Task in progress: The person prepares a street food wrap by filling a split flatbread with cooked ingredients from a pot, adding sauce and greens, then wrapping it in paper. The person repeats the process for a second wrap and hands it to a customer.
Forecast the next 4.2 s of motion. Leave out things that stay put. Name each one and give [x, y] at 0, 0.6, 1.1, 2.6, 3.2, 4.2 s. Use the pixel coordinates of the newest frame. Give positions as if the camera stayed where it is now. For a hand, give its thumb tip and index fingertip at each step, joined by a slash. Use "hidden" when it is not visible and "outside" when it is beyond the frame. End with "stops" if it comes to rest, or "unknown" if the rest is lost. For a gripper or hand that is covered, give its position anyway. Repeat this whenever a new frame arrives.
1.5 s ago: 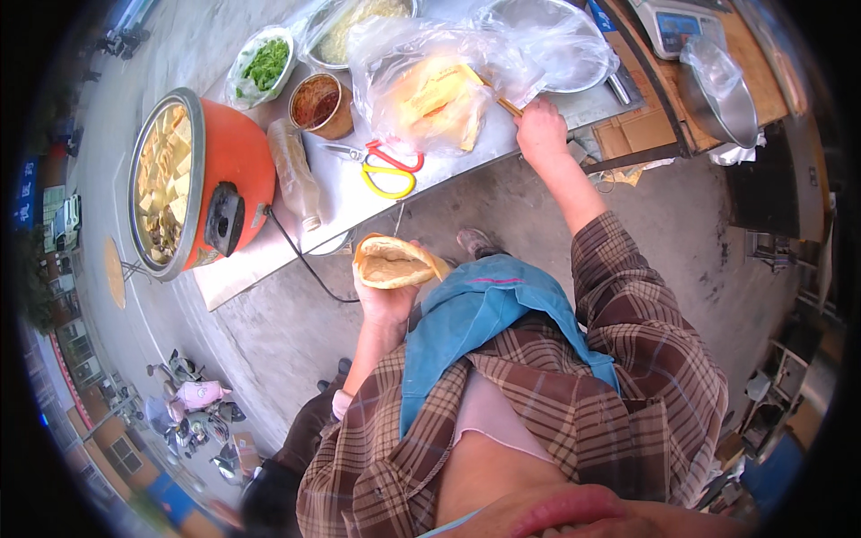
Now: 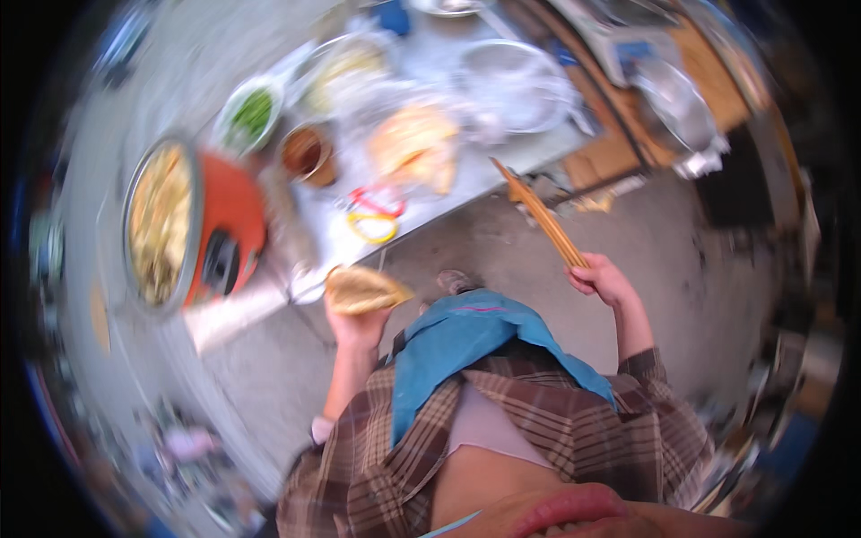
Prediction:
split flatbread in paper sleeve: [363, 291] [345, 326] [327, 361] [208, 378] [182, 364] [182, 358]
long wooden chopsticks: [545, 219] [272, 172] [260, 131] [134, 234] [110, 286] [114, 275]
short wooden chopsticks: [545, 225] [270, 180] [248, 134] [254, 157] stops
left hand: [331, 283]/[354, 270] [309, 326]/[332, 308] [300, 371]/[312, 349] [195, 391]/[194, 367] [173, 379]/[173, 355] [170, 373]/[171, 349]
right hand: [573, 269]/[568, 271] [314, 200]/[316, 209] [270, 133]/[276, 140] [120, 218]/[128, 210] [103, 286]/[109, 287] [101, 272]/[110, 275]

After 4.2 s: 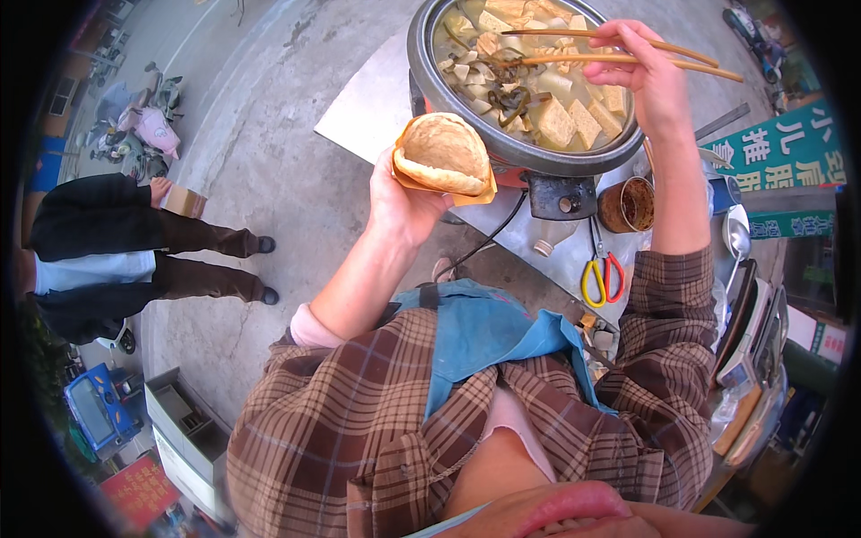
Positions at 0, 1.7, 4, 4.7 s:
split flatbread in paper sleeve: [443, 157] [475, 205] [614, 275] [621, 262]
long wooden chopsticks: [616, 51] hidden [570, 133] [570, 133]
dark kelp strips: [509, 91] hidden [564, 271] [586, 253]
left hand: [392, 138]/[433, 125] [426, 190]/[459, 172] [604, 245]/[617, 254] [607, 244]/[621, 243]

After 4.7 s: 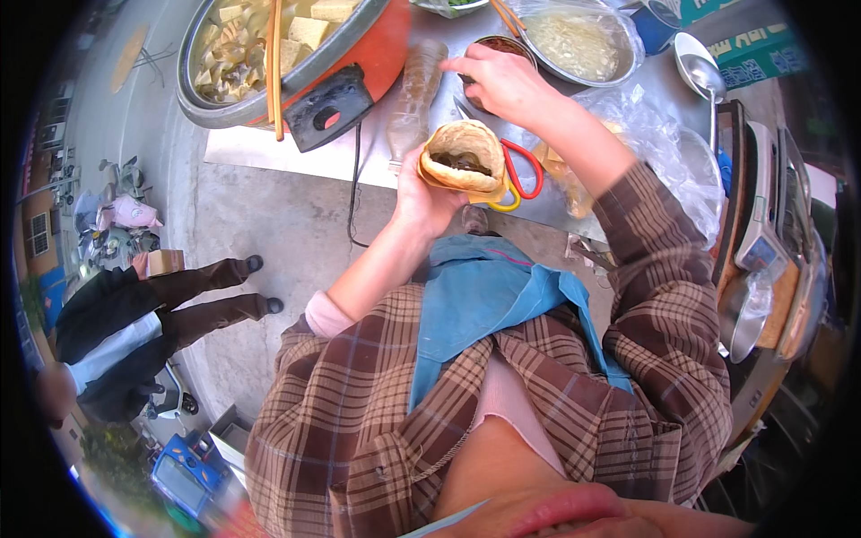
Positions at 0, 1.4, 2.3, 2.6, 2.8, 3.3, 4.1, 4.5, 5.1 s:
split flatbread in paper sleeve: [463, 159] [470, 119] [478, 108] [428, 169] [333, 222] [225, 225] [209, 184] [215, 175] [219, 181]
long wooden chopsticks: [274, 65] [274, 65] [274, 65] [274, 65] [274, 65] outside outside outside outside
metal sauce spoon: [465, 77] [533, 60] [547, 98] [489, 55] hidden hidden hidden hidden [451, 91]
dark kelp strips: [461, 161] [468, 118] [474, 108] [426, 168] [332, 222] [226, 227] [210, 188] [216, 179] [218, 184]
ridged tofu piece: hidden hidden hidden hidden hidden [227, 7] [227, 7] [227, 7] [158, 15]
left hand: [419, 145]/[455, 134] [427, 114]/[458, 98] [432, 96]/[468, 80] [379, 152]/[423, 137] [291, 203]/[331, 186] [191, 226]/[213, 197] [178, 197]/[198, 161] [183, 187]/[207, 151] [189, 196]/[207, 161]
right hand: [473, 89]/[459, 74] [593, 51]/[581, 51] [595, 112]/[590, 101] [516, 78]/[514, 66] [330, 104]/[298, 58] outside unknown

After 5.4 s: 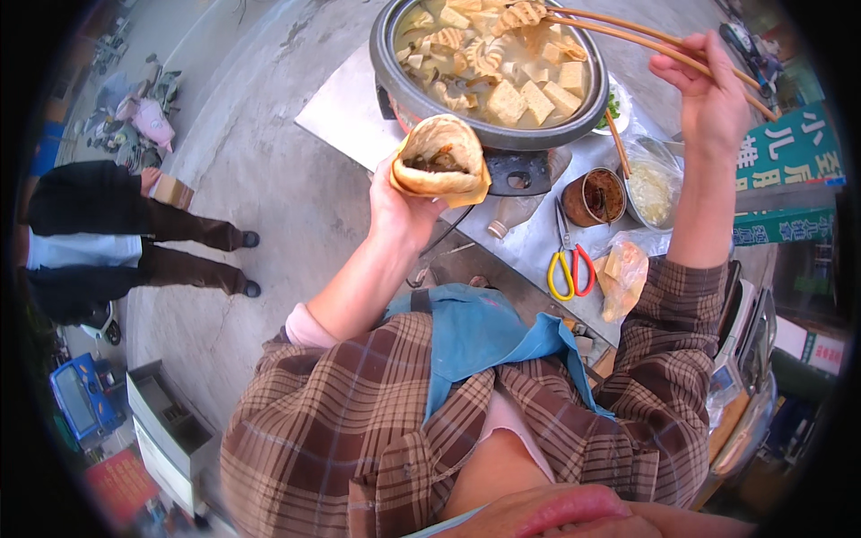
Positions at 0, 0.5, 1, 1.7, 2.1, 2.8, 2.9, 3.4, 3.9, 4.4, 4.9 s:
split flatbread in paper sleeve: [440, 160] [443, 160] [447, 159] [444, 164] [441, 165] [437, 160] [437, 160] [448, 168] [444, 169] [439, 160] [401, 173]
long wooden chopsticks: [657, 46] [578, 158] [605, 105] [643, 81] [572, 35] [569, 24] [560, 19] [605, 41] [643, 59] [568, 1] [540, 17]
ridged tofu piece: [519, 16] [429, 165] [455, 157] [450, 162] [449, 164] [446, 162] [446, 163] [453, 167] [452, 168] [449, 164] [415, 175]
left hand: [394, 153]/[426, 135] [392, 154]/[429, 135] [397, 153]/[434, 136] [394, 155]/[431, 138] [390, 157]/[430, 139] [390, 150]/[428, 133] [390, 150]/[428, 134] [399, 158]/[439, 140] [397, 158]/[437, 140] [392, 149]/[433, 133] [356, 165]/[397, 145]
right hand: [713, 45]/[685, 40] [601, 126]/[570, 142] [632, 85]/[610, 92] [669, 66]/[650, 68] [553, 9]/[545, 25] [535, 13]/[538, 24] [532, 10]/[533, 23] [624, 19]/[605, 28] [695, 37]/[670, 50] outside outside/[521, 7]

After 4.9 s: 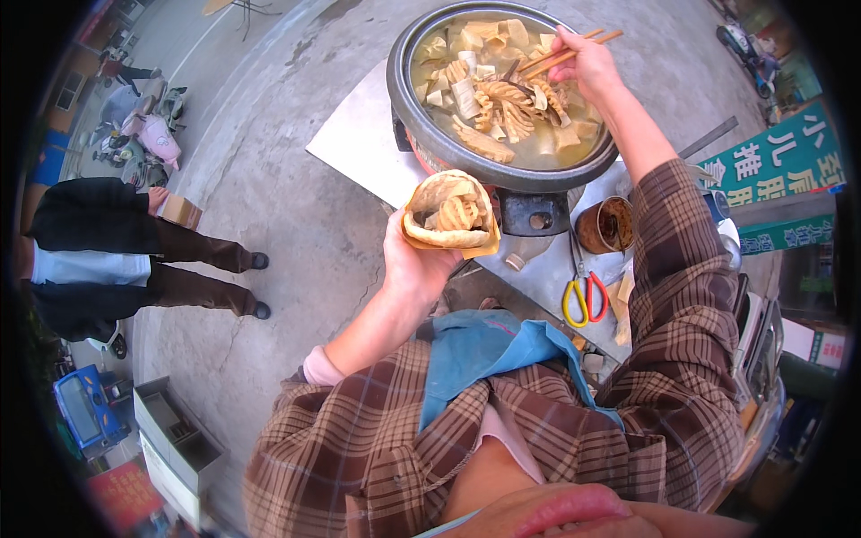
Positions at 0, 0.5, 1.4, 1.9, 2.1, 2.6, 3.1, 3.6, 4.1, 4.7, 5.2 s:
split flatbread in paper sleeve: [449, 213] [480, 202] [470, 219] [469, 213] [468, 217] [470, 214] [471, 215] [463, 225] [466, 211] [483, 221] [480, 223]
long wooden chopsticks: [565, 52] [637, 82] [649, 103] [709, 92] [748, 102] [715, 107] [661, 168] [559, 260] [622, 225] [718, 145] [748, 148]
ridged tofu piece: [457, 213] [488, 202] [478, 221] [477, 213] [475, 216] [476, 213] [477, 213] hidden hidden hidden hidden
bunch of tofu skin strips: hidden [534, 66] [545, 107] [575, 82] [585, 92] [593, 106] [528, 171] [455, 244] [468, 198] [475, 202] [476, 205]
bunch of tofu skin strips: hidden hidden hidden hidden hidden hidden hidden [537, 137] [537, 137] [588, 111] [548, 127]
left hand: [406, 204]/[445, 185] [438, 191]/[474, 175] [425, 209]/[464, 190] [423, 203]/[464, 185] [419, 207]/[458, 189] [424, 204]/[462, 185] [427, 205]/[458, 189] [415, 211]/[452, 192] [418, 200]/[454, 183] [427, 206]/[477, 189] [422, 212]/[468, 191]
right hand: [559, 28]/[554, 47] [658, 62]/[642, 71] [676, 69]/[650, 85] [766, 98]/[739, 95] [790, 105]/[762, 95] [766, 104]/[738, 100] unknown

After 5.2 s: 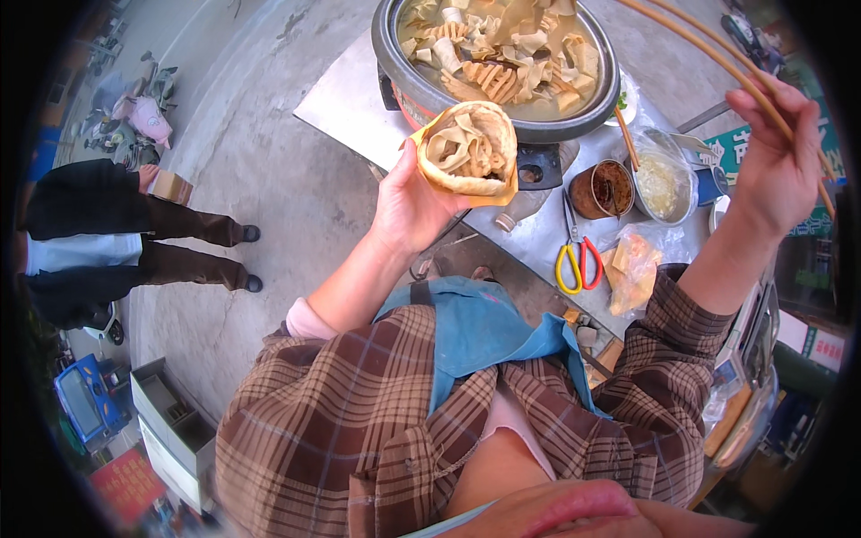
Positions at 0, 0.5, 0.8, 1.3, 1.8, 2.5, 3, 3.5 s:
long wooden chopsticks: [737, 67] [696, 91] [616, 198] [608, 84] [684, 71] [646, 95] [595, 115] [617, 165]
bunch of tofu skin strips: [527, 20] [489, 96] [455, 158] [459, 150] [456, 148] [455, 164] [456, 174] [455, 178]
large ridged tofu piece: [491, 81] [491, 81] [491, 81] [491, 81] [524, 43] [466, 112] [475, 149] [471, 151]
right hand: [808, 117]/[774, 89] [817, 186]/[776, 166] [671, 182]/[641, 203] [660, 66]/[628, 74] [771, 108]/[736, 98] [777, 126]/[730, 126] [662, 90]/[626, 107] [715, 162]/[674, 166]

